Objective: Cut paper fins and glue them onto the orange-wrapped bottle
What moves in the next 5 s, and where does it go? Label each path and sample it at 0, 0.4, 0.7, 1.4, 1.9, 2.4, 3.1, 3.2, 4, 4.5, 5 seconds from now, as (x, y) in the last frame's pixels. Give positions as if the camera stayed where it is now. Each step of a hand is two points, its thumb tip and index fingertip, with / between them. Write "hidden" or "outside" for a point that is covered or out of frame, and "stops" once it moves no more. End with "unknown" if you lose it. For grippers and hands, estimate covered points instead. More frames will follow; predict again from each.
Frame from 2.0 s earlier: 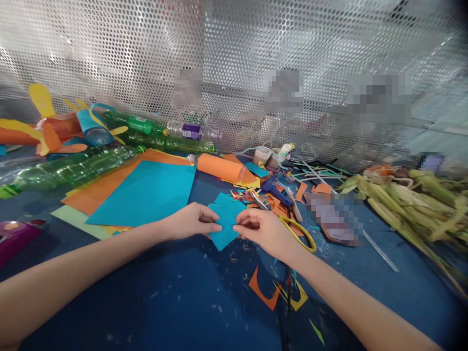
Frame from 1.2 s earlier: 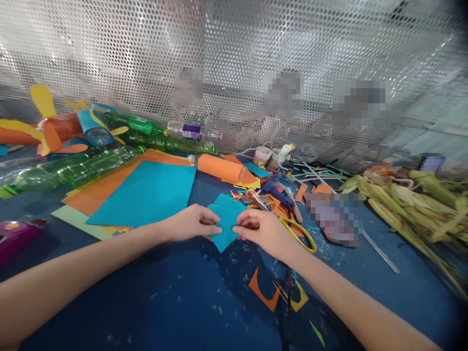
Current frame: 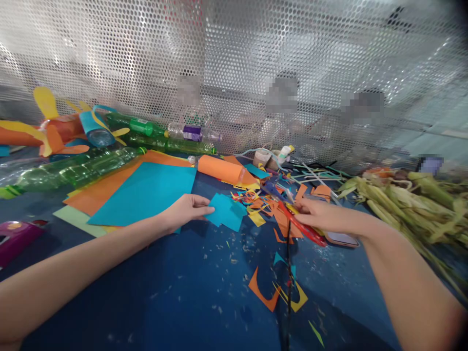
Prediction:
small teal paper piece: (216, 213) (214, 193) (216, 194) (219, 203) (219, 203) (218, 202) (217, 202) (217, 202) (214, 204) (213, 206) (212, 208)
red and yellow scissors: (276, 218) (272, 215) (272, 227) (262, 232) (262, 231) (262, 231) (258, 230) (258, 230) (252, 229) (251, 231) (252, 233)
left hand: (217, 210)/(212, 212) (211, 194)/(210, 197) (212, 195)/(213, 197) (217, 206)/(210, 208) (217, 204)/(207, 211) (216, 205)/(208, 210) (215, 203)/(206, 210) (214, 203)/(208, 209) (211, 203)/(210, 207) (211, 204)/(211, 208) (211, 207)/(207, 212)

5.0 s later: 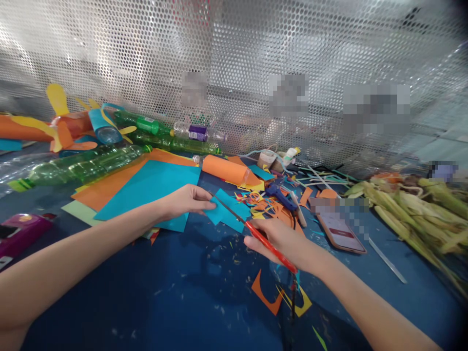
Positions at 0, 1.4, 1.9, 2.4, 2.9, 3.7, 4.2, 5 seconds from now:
small teal paper piece: (218, 208) (240, 297) (239, 299) (241, 298) (243, 296) (225, 228) (230, 241) (231, 236)
red and yellow scissors: (259, 235) (280, 221) stops
thin teal paper strip: hidden (222, 215) (218, 213) (272, 181) (281, 171) hidden hidden hidden
left hand: (217, 207)/(213, 211) (243, 288)/(251, 290) (242, 288)/(250, 290) (245, 288)/(251, 292) (247, 285)/(252, 288) (231, 229)/(232, 219) (234, 257)/(231, 244) (230, 242)/(235, 238)
right hand: (244, 240)/(261, 245) (221, 222)/(223, 214) (222, 220)/(217, 217) (284, 182)/(273, 183) (286, 172)/(277, 163) (235, 240)/(236, 233) (236, 251)/(230, 239) (238, 241)/(238, 242)

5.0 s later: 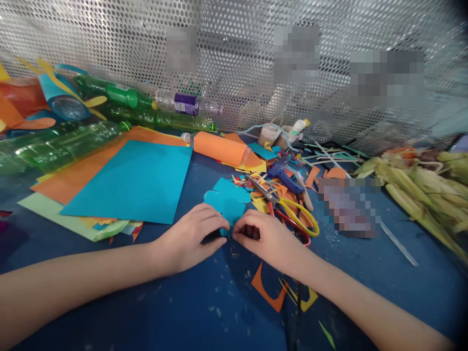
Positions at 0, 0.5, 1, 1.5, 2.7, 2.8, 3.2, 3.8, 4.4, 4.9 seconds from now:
left hand: (225, 238)/(231, 232) (225, 235)/(233, 238) (227, 235)/(227, 237) (227, 236)/(228, 238) (225, 230)/(223, 233) (225, 230)/(221, 232) (226, 230)/(227, 233) (228, 236)/(228, 236) (228, 234)/(224, 237) (228, 237)/(229, 237)

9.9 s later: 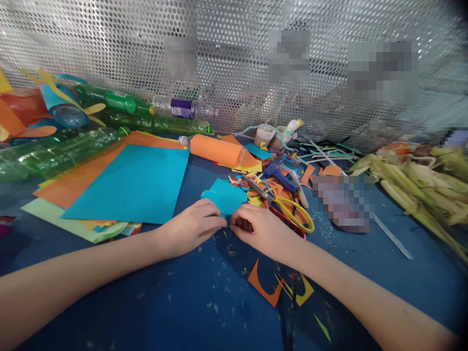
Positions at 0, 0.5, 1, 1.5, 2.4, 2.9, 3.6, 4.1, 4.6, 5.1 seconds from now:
small teal paper piece: (228, 222) (228, 221) (228, 220) (228, 219) (228, 221) (227, 224) (228, 224) (232, 223) (245, 223) (237, 213)
left hand: (221, 227)/(228, 229) (222, 227)/(229, 226) (221, 225)/(228, 226) (221, 224)/(228, 224) (220, 225)/(228, 226) (221, 230)/(227, 230) (221, 229)/(226, 232) (228, 228)/(227, 230) (228, 229)/(243, 224) (230, 215)/(243, 207)
right hand: (235, 227)/(234, 229) (239, 226)/(234, 229) (239, 224)/(233, 226) (239, 224)/(234, 227) (234, 225)/(234, 229) (236, 229)/(234, 230) (237, 230)/(234, 232) (240, 222)/(237, 225) (245, 205)/(239, 225) (240, 216)/(239, 218)

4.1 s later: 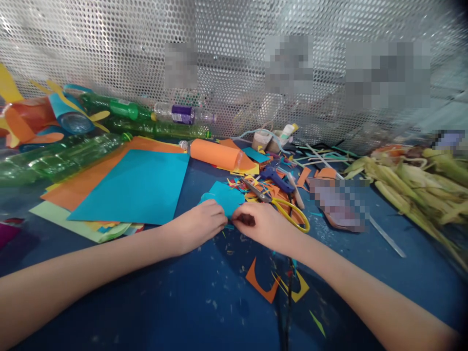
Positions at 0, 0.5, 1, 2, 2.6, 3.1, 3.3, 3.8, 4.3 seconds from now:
small teal paper piece: (230, 222) (241, 221) (234, 211) (233, 209) (234, 210) (234, 210) (234, 210) (231, 206) (232, 205)
left hand: (226, 227)/(226, 230) (225, 226)/(239, 222) (227, 214)/(239, 206) (231, 206)/(231, 200) (235, 219)/(243, 194) (235, 217)/(239, 196) (235, 220)/(241, 191) (233, 205)/(230, 203) (234, 206)/(229, 204)
right hand: (238, 222)/(235, 225) (241, 204)/(236, 224) (236, 214)/(235, 217) (234, 215)/(229, 214) (237, 209)/(233, 210) (235, 210)/(233, 212) stops

